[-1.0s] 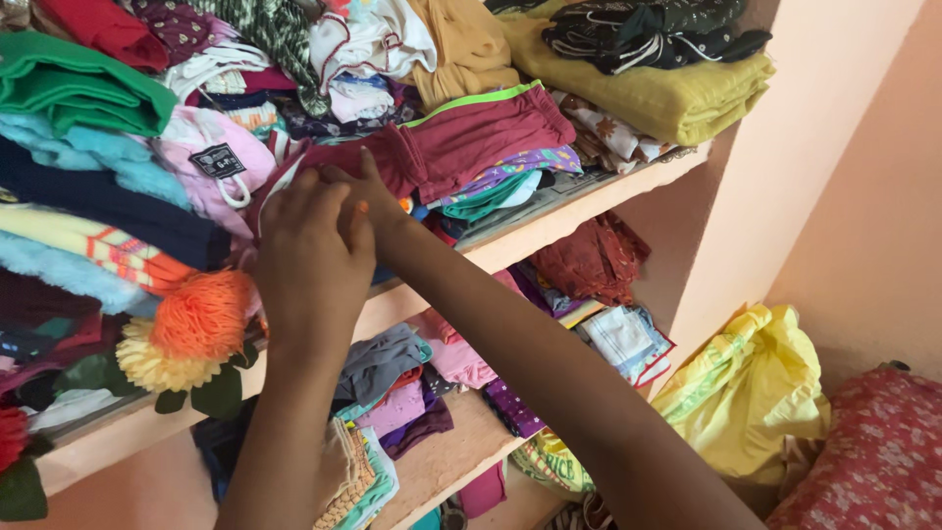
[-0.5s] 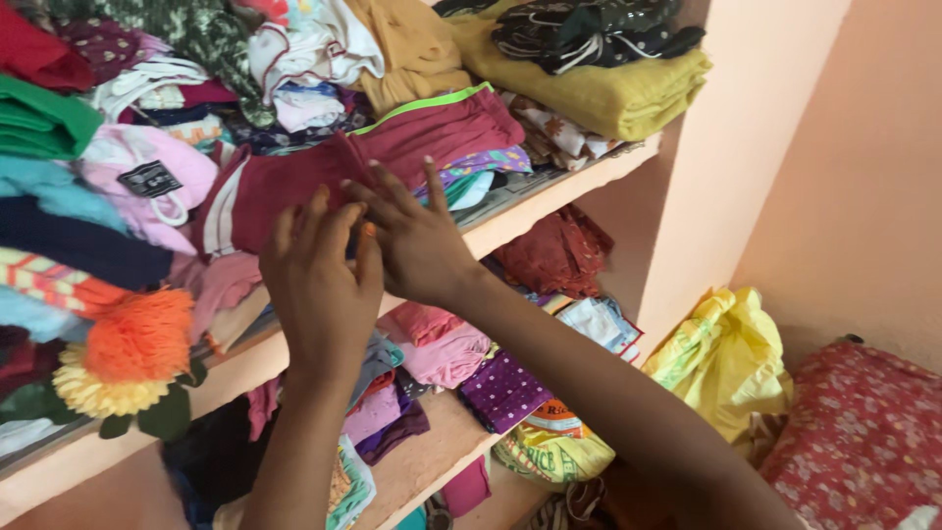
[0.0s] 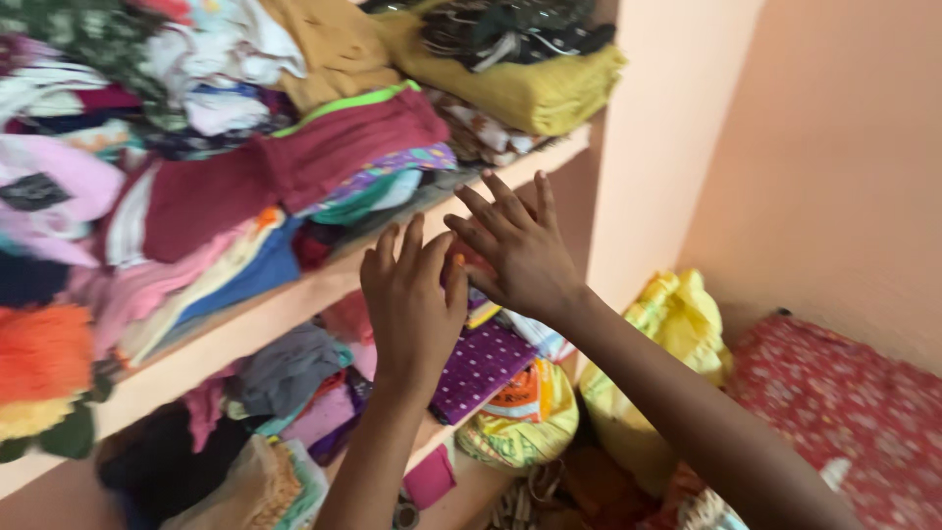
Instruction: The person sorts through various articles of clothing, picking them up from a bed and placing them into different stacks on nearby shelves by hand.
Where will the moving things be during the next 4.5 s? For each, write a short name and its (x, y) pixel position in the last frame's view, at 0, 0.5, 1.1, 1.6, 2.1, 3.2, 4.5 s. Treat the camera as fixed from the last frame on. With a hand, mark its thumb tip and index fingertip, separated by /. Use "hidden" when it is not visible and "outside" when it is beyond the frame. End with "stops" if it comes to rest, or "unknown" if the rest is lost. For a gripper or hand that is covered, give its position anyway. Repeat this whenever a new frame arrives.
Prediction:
folded grey garment: hidden outside outside outside outside outside (476, 296)
left hand: (459, 261)/(445, 232) (647, 378)/(641, 350) outside/(755, 521) outside/(736, 529) outside (686, 516)/(676, 496) (464, 364)/(454, 356)
right hand: (459, 273)/(453, 219) (647, 384)/(650, 337) outside/(748, 510) outside outside (700, 510)/(696, 490) (499, 209)/(498, 190)

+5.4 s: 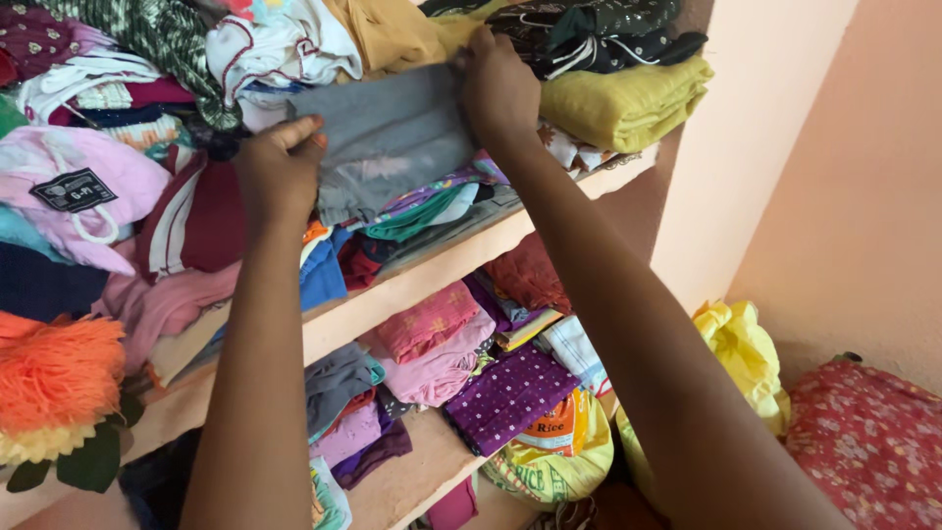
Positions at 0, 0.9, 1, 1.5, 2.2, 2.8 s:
left hand: (325, 138)/(317, 116) (255, 124)/(260, 144) (215, 127)/(231, 134) (398, 295)/(392, 290) outside outside
right hand: (465, 56)/(477, 52) (475, 73)/(485, 63) (500, 81)/(505, 68) (690, 347)/(685, 335) outside outside

